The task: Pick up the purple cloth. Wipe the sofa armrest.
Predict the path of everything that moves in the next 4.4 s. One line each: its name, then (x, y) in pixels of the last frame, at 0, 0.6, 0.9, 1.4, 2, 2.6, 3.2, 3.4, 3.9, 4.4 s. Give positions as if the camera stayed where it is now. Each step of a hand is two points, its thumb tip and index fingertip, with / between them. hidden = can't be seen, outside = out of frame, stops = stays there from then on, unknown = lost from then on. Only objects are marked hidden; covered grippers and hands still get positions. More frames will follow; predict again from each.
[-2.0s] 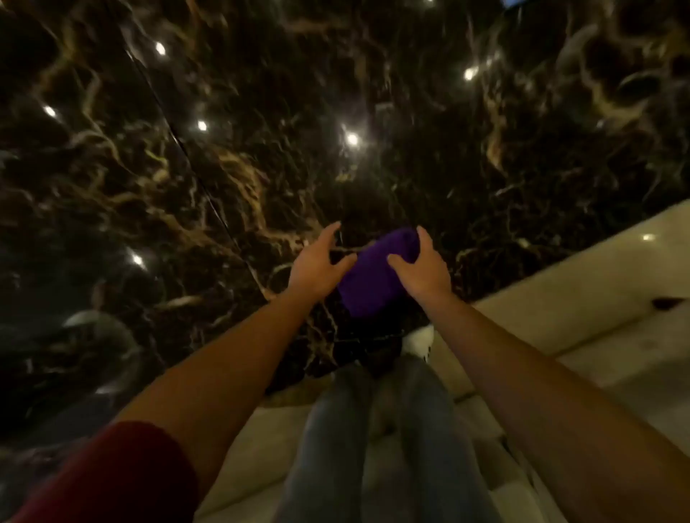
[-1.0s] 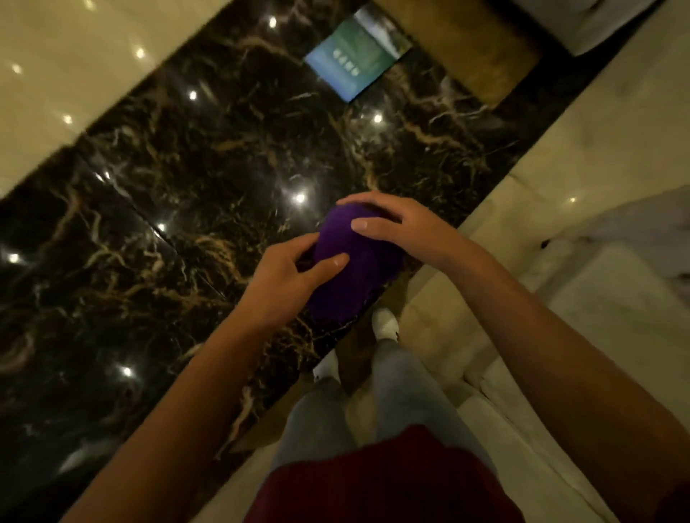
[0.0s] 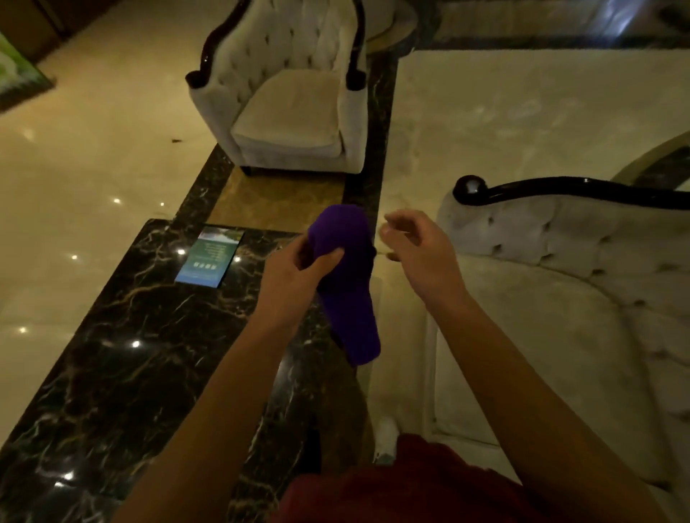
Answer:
purple cloth: (345, 276) (431, 178) (437, 141) (455, 135) (474, 165) (494, 178) (490, 173) (511, 174) (488, 175) (526, 173)
left hand: (339, 249)/(334, 231) (424, 156)/(415, 149) (434, 128)/(430, 139) (461, 137)/(459, 132) (447, 181)/(441, 191) (453, 187)/(449, 194) (452, 185)/(454, 187) (457, 199)/(459, 185) (465, 200)/(458, 184) (489, 195)/(483, 182)
right hand: (383, 226)/(383, 222) (470, 175)/(436, 183) (445, 139)/(446, 138) (436, 152)/(457, 125) (468, 174)/(479, 164) (491, 182)/(497, 178) (488, 178)/(489, 173) (507, 178)/(509, 175) (481, 181)/(477, 174) (511, 172)/(516, 177)

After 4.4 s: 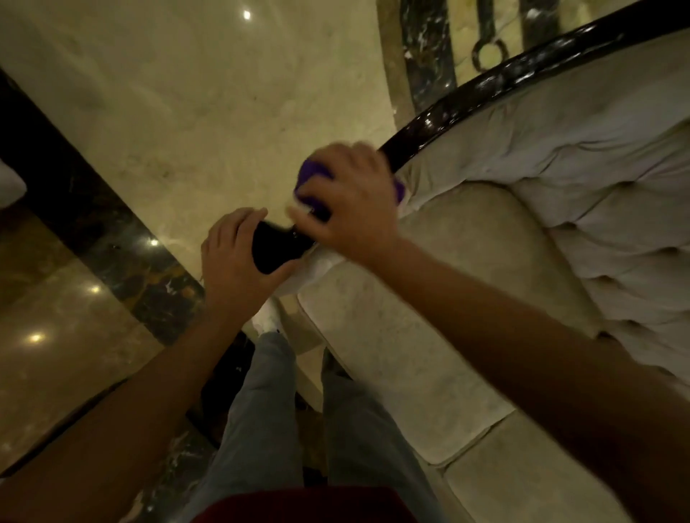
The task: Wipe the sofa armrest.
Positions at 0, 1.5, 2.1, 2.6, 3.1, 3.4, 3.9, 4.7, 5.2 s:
purple cloth: (329, 188) (571, 50) outside outside outside outside outside outside outside
left hand: (297, 258)/(259, 215) (451, 113)/(426, 104) (557, 80)/(548, 34) outside outside outside outside outside outside
right hand: (299, 204)/(313, 195) (536, 42)/(536, 46) outside outside outside outside outside outside outside

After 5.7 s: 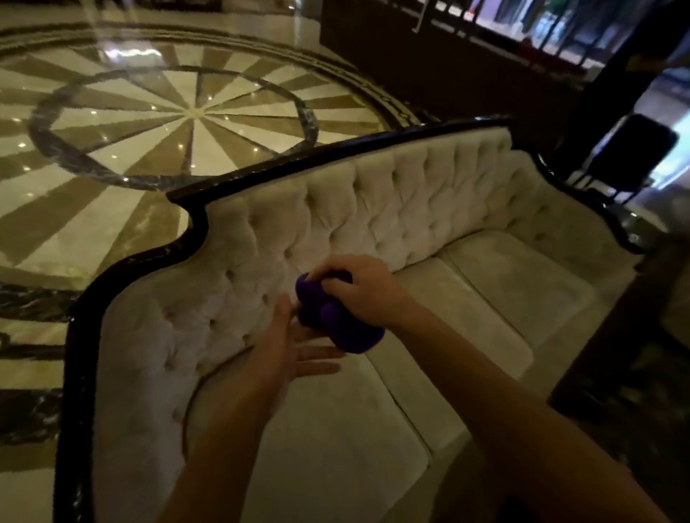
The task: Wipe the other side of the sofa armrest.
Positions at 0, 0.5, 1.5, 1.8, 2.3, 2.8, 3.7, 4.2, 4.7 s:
purple cloth: (337, 315) (624, 422) outside outside outside outside (663, 224) (635, 236) (637, 247)
left hand: (286, 289)/(319, 296) (632, 388)/(596, 380) outside outside outside outside (680, 218)/(665, 221) (582, 211)/(573, 216) (584, 216)/(571, 215)
right hand: (327, 285)/(310, 282) (658, 408)/(641, 368) outside outside outside outside (662, 223)/(660, 221) (628, 239)/(629, 230) (632, 252)/(634, 242)

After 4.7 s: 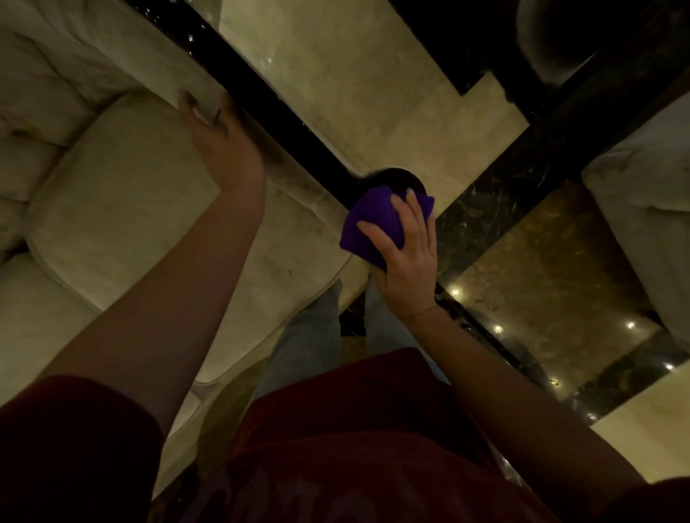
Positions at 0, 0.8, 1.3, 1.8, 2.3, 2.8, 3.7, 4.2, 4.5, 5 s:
purple cloth: (382, 224) (355, 206) (231, 102) outside outside outside outside outside outside outside
left hand: (223, 108)/(188, 99) (228, 105)/(185, 98) (184, 85)/(129, 51) (106, 36)/outside outside outside unknown
right hand: (361, 244)/(368, 215) (332, 214)/(344, 183) (210, 117)/(200, 62) (132, 36)/outside outside outside outside outside outside unknown

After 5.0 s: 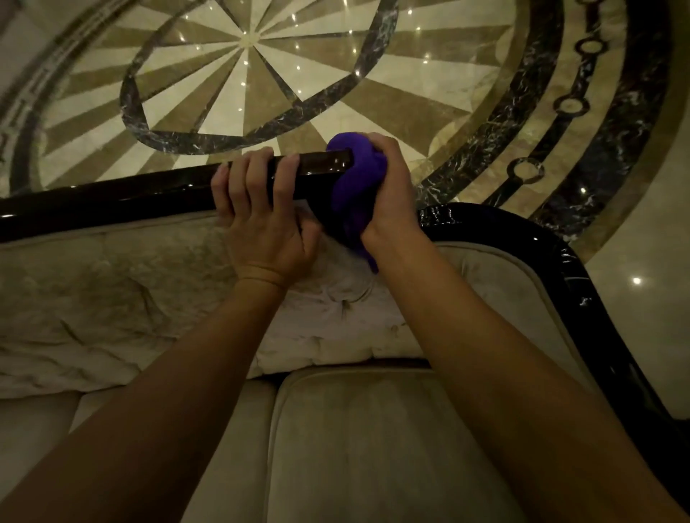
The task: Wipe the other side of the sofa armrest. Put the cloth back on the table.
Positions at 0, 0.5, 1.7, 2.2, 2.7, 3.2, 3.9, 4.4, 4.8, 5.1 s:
purple cloth: (358, 189) (405, 223) outside outside hidden hidden hidden hidden hidden outside
left hand: (299, 207)/(282, 156) (299, 208)/(280, 155) outside outside outside unknown
right hand: (359, 142)/(344, 149) (376, 198)/(381, 189) outside outside unknown

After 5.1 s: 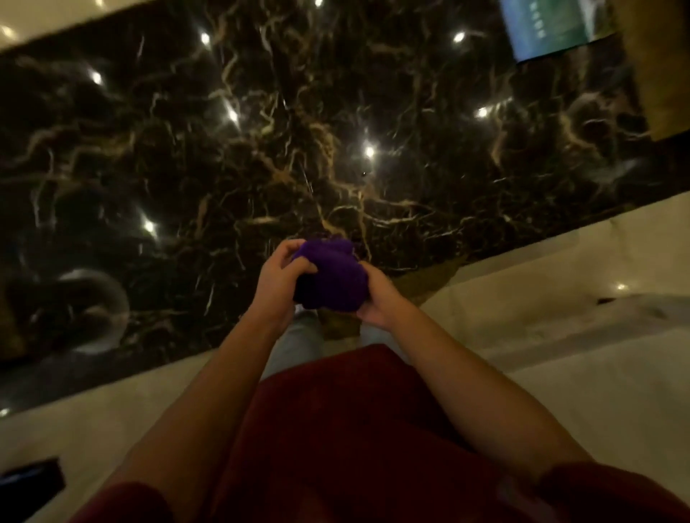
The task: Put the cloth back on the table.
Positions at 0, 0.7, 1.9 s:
purple cloth: (329, 275) (339, 259) (334, 253)
left hand: (317, 268)/(315, 245) (321, 254)/(318, 245) (336, 280)/(328, 258)
right hand: (352, 264)/(334, 270) (344, 254)/(351, 253) (345, 274)/(342, 251)

